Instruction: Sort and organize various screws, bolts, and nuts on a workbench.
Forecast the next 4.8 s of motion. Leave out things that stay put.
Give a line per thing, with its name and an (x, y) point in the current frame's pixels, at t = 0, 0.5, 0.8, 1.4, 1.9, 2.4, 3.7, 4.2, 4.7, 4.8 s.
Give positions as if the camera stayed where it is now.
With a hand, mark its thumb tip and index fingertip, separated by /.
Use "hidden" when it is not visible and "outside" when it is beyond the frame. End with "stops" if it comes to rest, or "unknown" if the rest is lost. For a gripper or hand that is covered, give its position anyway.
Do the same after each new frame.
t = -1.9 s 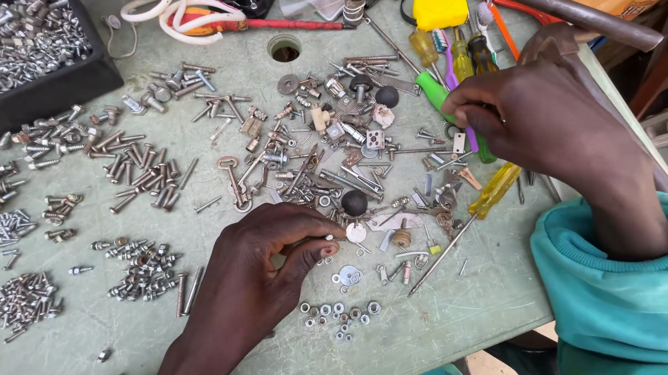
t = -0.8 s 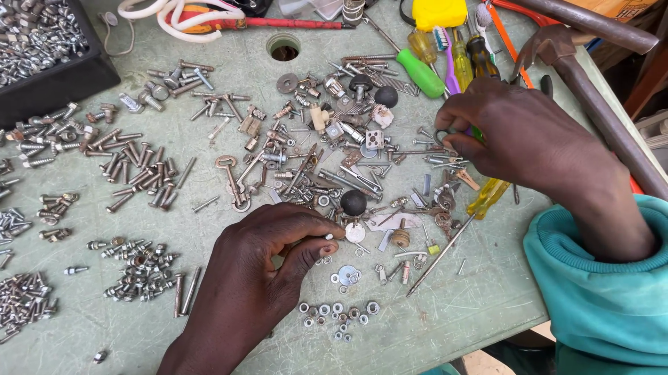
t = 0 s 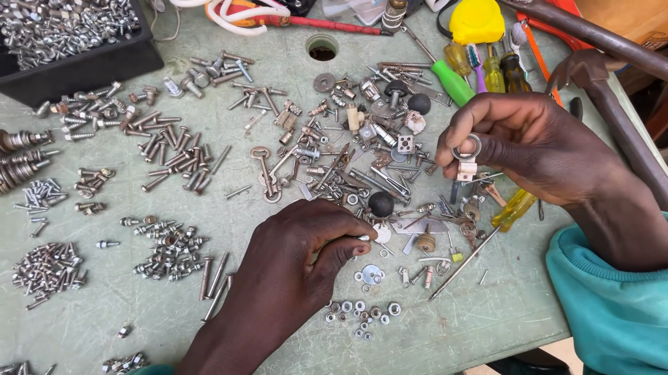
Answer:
dark ring washer: (467, 146) (458, 154) (460, 161) (452, 183) (499, 99) (442, 184) stops
black domed knob: (419, 104) (419, 104) (419, 104) (419, 104) (419, 104) (419, 104) (446, 113) (457, 110) stops
black knob with threaded stud: (397, 91) (397, 91) (397, 91) (397, 91) (397, 91) (397, 91) (425, 113) (420, 105) (415, 108) (415, 108)
whitish round ceramic piece: (414, 122) (414, 122) (414, 122) (414, 122) (414, 122) (414, 122) (414, 122) (414, 122) (443, 129) (444, 128)
left hand: (367, 242)/(373, 244) (365, 241)/(368, 244) (364, 240)/(364, 245) (365, 234)/(365, 242) (366, 236)/(370, 241) (365, 235)/(374, 240) (370, 233)/(373, 239) (367, 237)/(369, 236) (364, 230)/(370, 233) (363, 227)/(369, 229)
right hand: (461, 150)/(448, 149) (462, 163)/(442, 158) (465, 170)/(456, 169) (459, 188)/(461, 176) (495, 93)/(496, 78) (496, 103)/(489, 98) (454, 129)/(431, 115) (447, 81)/(411, 98) (449, 120)/(416, 131) (424, 130)/(396, 139)

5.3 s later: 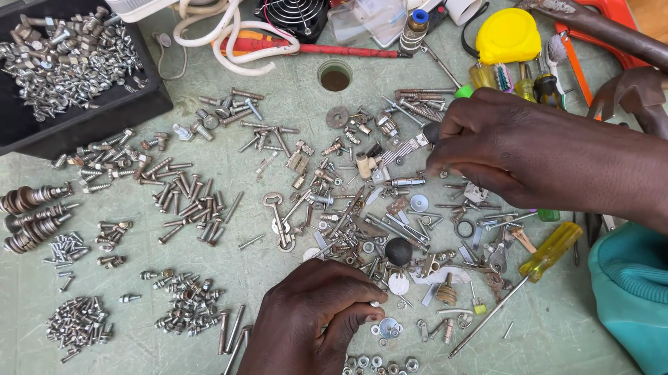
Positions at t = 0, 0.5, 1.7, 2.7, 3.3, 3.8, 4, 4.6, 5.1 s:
bolt with stacked washers: (375, 304) (376, 309) (378, 312) (377, 305) (319, 277) (334, 288) (338, 289) (352, 309) (334, 302)
black round knob: (398, 251) (398, 251) (398, 251) (398, 251) (423, 228) (418, 238) (419, 231) (422, 207) (422, 207)
left hand: (379, 306)/(386, 301) (380, 309)/(386, 305) (383, 312)/(385, 303) (378, 304)/(389, 298) (318, 273)/(331, 269) (335, 283)/(346, 278) (340, 286)/(354, 279) (356, 309)/(363, 306) (334, 302)/(341, 300)
right hand: (452, 172)/(432, 173) (452, 136)/(406, 140) (456, 114)/(407, 105) (481, 232)/(450, 231) (431, 244)/(407, 236) (434, 258)/(437, 244) (437, 252)/(441, 243) (434, 290)/(446, 283) (396, 332)/(382, 329)

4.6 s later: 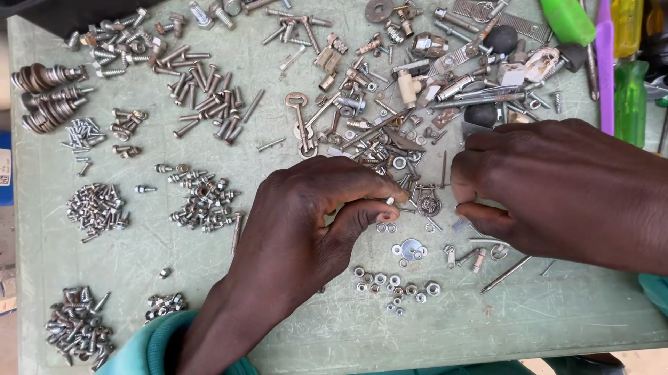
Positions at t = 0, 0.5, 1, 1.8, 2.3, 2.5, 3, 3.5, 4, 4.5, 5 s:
bolt with stacked washers: (389, 202) (369, 193) (351, 184) (314, 164) (321, 164) (324, 166) (331, 168) (334, 169) (330, 169) (323, 168) (315, 163)
left hand: (396, 200)/(402, 203) (369, 192)/(378, 192) (357, 182)/(367, 181) (311, 154)/(330, 153) (319, 150)/(340, 153) (317, 153)/(345, 152) (325, 154)/(348, 153) (328, 156)/(351, 155) (322, 163)/(348, 156) (327, 165)/(328, 175) (321, 161)/(319, 163)
right hand: (475, 216)/(490, 209) (428, 251)/(412, 248) (402, 270)/(422, 271) (426, 163)/(398, 159) (440, 139)/(408, 123) (436, 156)/(419, 151) (430, 168)/(431, 163) (451, 168)/(449, 168) (418, 171)/(409, 158) (432, 198)/(428, 194) (452, 142)/(384, 146)

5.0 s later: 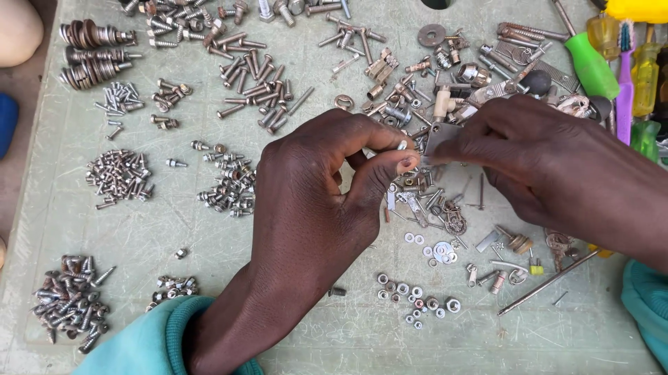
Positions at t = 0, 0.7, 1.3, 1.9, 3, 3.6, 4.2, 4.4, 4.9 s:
bolt with stacked washers: (402, 152) (404, 150) (402, 149) (374, 123) (378, 131) (380, 130) (383, 133) stops
left hand: (413, 150)/(400, 154) (411, 148)/(402, 154) (409, 147)/(404, 152) (379, 130)/(367, 141) (382, 129)/(380, 135) (385, 130)/(382, 134) (387, 129)/(386, 140) (398, 130)/(390, 142) (387, 134)/(385, 145)
right hand: (497, 162)/(434, 155) (521, 192)/(402, 165) (487, 149)/(431, 129) (472, 127)/(403, 101) (427, 157)/(401, 148) (410, 160)/(404, 146) (397, 164)/(417, 151) (427, 165)/(432, 167) (436, 263)/(426, 247)

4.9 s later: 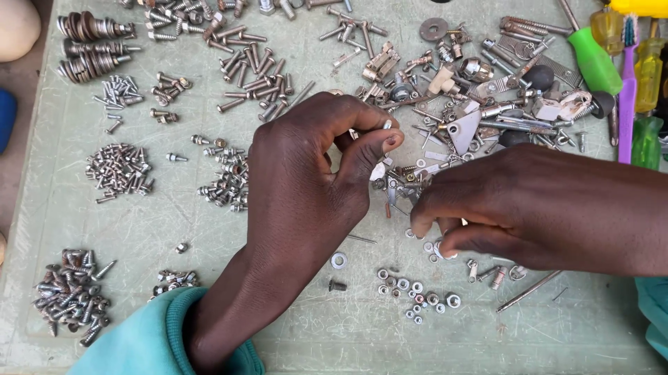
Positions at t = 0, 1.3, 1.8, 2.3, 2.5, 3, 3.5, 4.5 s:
triangular metal plate: (463, 130) (463, 130) (463, 130) (463, 130) (463, 130) (463, 130) (458, 136) (465, 159)
left hand: (390, 128)/(388, 139) (390, 131)/(387, 135) (389, 134)/(392, 138) (393, 130)/(392, 141) (398, 132)/(397, 138) (385, 124)/(400, 123) (396, 123)/(408, 130) (402, 123)/(412, 131)
right hand: (437, 257)/(428, 241) (463, 226)/(423, 240) (478, 163)/(433, 166) (431, 169)/(439, 168) (454, 175)/(449, 176) (502, 170)/(483, 182) (512, 138)/(446, 126) (529, 120)/(458, 107)

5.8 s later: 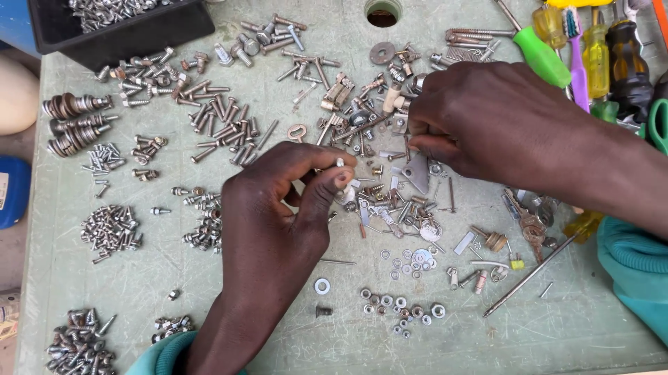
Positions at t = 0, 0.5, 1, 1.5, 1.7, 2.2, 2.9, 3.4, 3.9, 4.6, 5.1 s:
bolt with stacked washers: (340, 173) (363, 200) (362, 199) (365, 199) (361, 196) (368, 202) (369, 198) (378, 209) (378, 198) (405, 202) (417, 223)
small silver washer: hidden hidden (419, 152) (392, 174) (391, 177) (377, 191) (373, 193) (409, 180) hidden hidden hidden
left hand: (343, 165)/(353, 168) (359, 193)/(383, 188) (361, 199)/(371, 190) (365, 197)/(370, 196) (365, 193)/(355, 202) (371, 203)/(353, 218) (368, 218)/(365, 187) (385, 204)/(394, 200) (376, 196)/(398, 193) (411, 202)/(422, 201) (431, 226)/(421, 235)
right hand: (424, 142)/(437, 143) (452, 136)/(456, 144) (450, 150)/(449, 160) (399, 182)/(372, 170) (394, 182)/(387, 189) (379, 189)/(359, 190) (380, 198)/(376, 190) (410, 187)/(411, 166) (567, 219)/(524, 195) (618, 150)/(603, 146) (572, 143)/(583, 133)

